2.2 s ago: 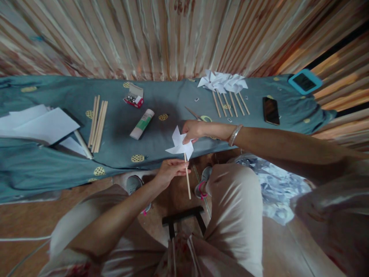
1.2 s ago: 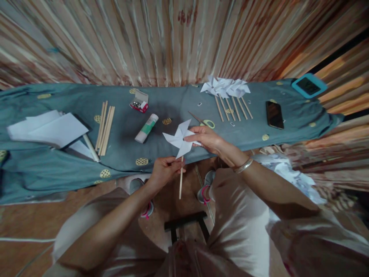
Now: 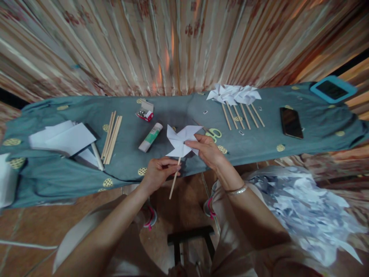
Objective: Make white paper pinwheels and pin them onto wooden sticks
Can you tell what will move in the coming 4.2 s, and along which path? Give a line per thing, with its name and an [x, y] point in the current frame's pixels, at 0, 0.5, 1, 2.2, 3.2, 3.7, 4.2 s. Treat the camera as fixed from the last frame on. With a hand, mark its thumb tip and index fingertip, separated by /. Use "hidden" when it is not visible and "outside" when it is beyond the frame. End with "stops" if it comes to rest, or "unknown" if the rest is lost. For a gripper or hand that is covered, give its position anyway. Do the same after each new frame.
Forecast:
white paper pinwheel on a wooden stick: [182, 143] [176, 137] [176, 135] [168, 124] [181, 126] stops
left hand: [183, 167]/[181, 165] [184, 159]/[181, 158] [182, 157]/[178, 155] [176, 146]/[172, 143] [184, 152]/[181, 150] stops
right hand: [184, 143]/[185, 142] [178, 136]/[178, 136] [183, 132]/[182, 133] [176, 140]/[177, 139] [200, 125]/[200, 130] [195, 129]/[198, 133] [185, 137]/[192, 141]

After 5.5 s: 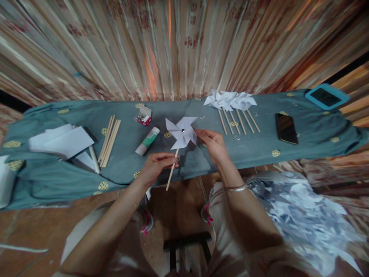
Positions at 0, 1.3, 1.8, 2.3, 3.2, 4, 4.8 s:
white paper pinwheel on a wooden stick: [182, 134] [178, 131] [178, 131] [182, 134] [184, 136] [179, 131] [176, 128]
right hand: [195, 131]/[195, 134] [183, 139]/[185, 141] [185, 138]/[188, 141] [198, 127]/[189, 132] [188, 135]/[187, 132] [192, 130]/[192, 134] [178, 142]/[182, 148]

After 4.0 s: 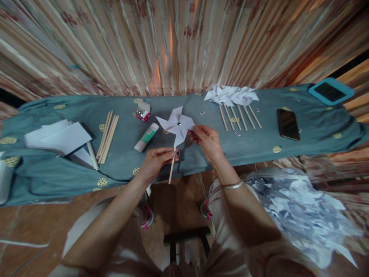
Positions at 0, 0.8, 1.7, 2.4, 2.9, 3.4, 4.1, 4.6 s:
white paper pinwheel on a wooden stick: [178, 127] [175, 124] [183, 130] [178, 125] [177, 121] [178, 120] [172, 113] [160, 107]
left hand: [180, 152]/[177, 150] [178, 150]/[175, 148] [182, 155]/[180, 154] [179, 150]/[176, 149] [179, 149]/[176, 147] [181, 149]/[178, 146] [177, 142]/[175, 140] [170, 135]/[169, 134]
right hand: [192, 126]/[191, 130] [177, 138]/[181, 144] [198, 124]/[199, 129] [189, 131]/[192, 136] [181, 135]/[185, 141] [177, 135]/[182, 143] [175, 141]/[177, 146] [169, 156]/[170, 160]

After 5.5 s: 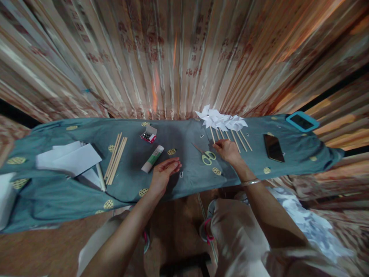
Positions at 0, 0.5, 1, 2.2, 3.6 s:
left hand: [181, 162]/[179, 160] [182, 162]/[180, 160] [182, 162]/[180, 160] [178, 166]/[176, 164] outside
right hand: [214, 145]/[215, 146] [214, 145]/[216, 146] [214, 144]/[216, 144] [195, 153]/[194, 156] [185, 161]/[183, 163]

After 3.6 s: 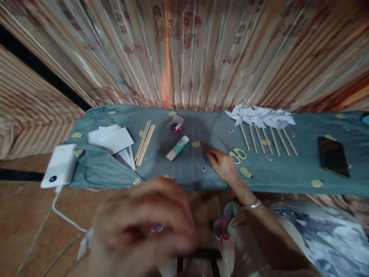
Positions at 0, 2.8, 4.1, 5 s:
right hand: [209, 154]/[206, 156] [209, 155]/[207, 156] [212, 173]/[212, 171] [209, 161]/[206, 163]

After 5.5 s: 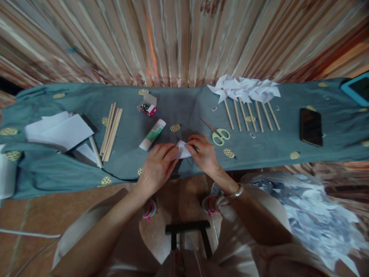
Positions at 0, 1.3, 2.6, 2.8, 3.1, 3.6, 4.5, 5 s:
small white paper square: [182, 151] [182, 149] [183, 154] [183, 152] [184, 157] [191, 151] [191, 156] [192, 156]
left hand: [178, 160]/[180, 150] [187, 177]/[188, 157] [170, 174]/[173, 164] [172, 168]/[177, 157] [176, 161]/[182, 147] [184, 162]/[188, 160] [179, 163]/[182, 157] [187, 174]/[197, 162]
right hand: [187, 144]/[184, 147] [186, 145]/[185, 142] [196, 158]/[195, 155] [196, 160]/[195, 160] [193, 165]/[191, 165] [206, 157]/[193, 151] [200, 156]/[198, 156] [200, 156]/[197, 155]

